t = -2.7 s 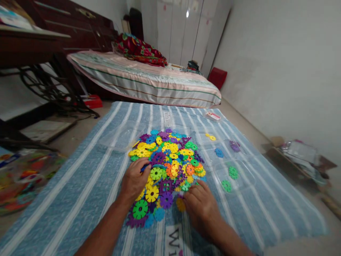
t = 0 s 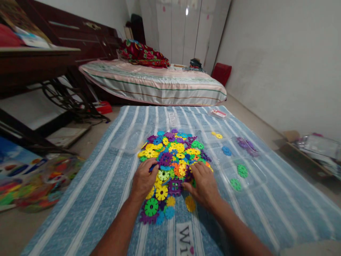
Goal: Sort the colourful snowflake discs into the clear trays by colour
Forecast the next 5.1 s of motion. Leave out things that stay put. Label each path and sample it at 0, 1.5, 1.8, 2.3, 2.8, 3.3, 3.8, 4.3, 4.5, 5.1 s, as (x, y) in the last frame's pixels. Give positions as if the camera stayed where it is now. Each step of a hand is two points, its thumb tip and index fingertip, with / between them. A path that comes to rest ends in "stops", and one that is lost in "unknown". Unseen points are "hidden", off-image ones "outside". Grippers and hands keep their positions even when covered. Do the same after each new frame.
purple square frame piece: (175, 187) (175, 187) (175, 187) (173, 185) (208, 165) (254, 147) hidden hidden hidden hidden
right hand: (185, 181)/(188, 169) (218, 160)/(215, 156) (179, 195)/(178, 184) (176, 192)/(175, 190) (213, 173)/(209, 171) (232, 152)/(231, 151) (196, 194)/(192, 198) (175, 189)/(171, 190) (170, 186)/(167, 187) (226, 151)/(226, 148)

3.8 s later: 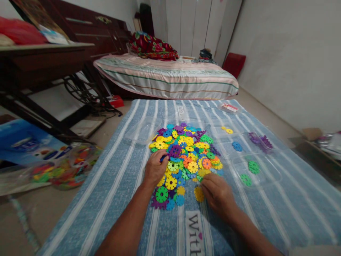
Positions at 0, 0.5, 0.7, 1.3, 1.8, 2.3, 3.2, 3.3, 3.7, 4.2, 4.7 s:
left hand: (166, 157)/(169, 155) (166, 156)/(168, 154) (166, 156)/(168, 154) (167, 158)/(169, 156) (165, 156)/(168, 155) (160, 155)/(162, 152) (168, 156)/(168, 154) (169, 156)/(169, 154) (165, 154)/(166, 152) stops
right hand: (203, 185)/(199, 188) (183, 179)/(179, 179) (179, 175)/(176, 176) (236, 145)/(236, 142) (156, 212)/(155, 204) (199, 168)/(197, 166) (217, 196)/(217, 184) (216, 194)/(216, 184) (218, 186)/(213, 181) (215, 189)/(213, 185) (215, 189)/(215, 181)

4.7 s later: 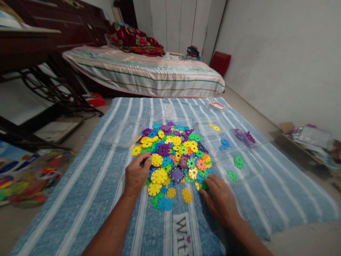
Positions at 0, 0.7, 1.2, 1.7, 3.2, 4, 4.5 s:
blue snowflake disc: (168, 204) (168, 204) (168, 204) (168, 204) (165, 209) (192, 155) hidden
right hand: (203, 189)/(203, 182) (200, 179)/(199, 181) (203, 176)/(202, 181) (193, 150)/(198, 160) (166, 207)/(166, 205) (188, 155)/(190, 159) (203, 190)/(202, 185)

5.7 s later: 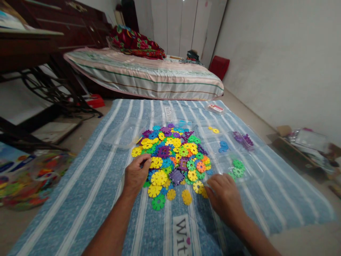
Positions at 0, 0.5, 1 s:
right hand: (208, 184)/(207, 188) (205, 193)/(203, 196) (207, 187)/(206, 196)

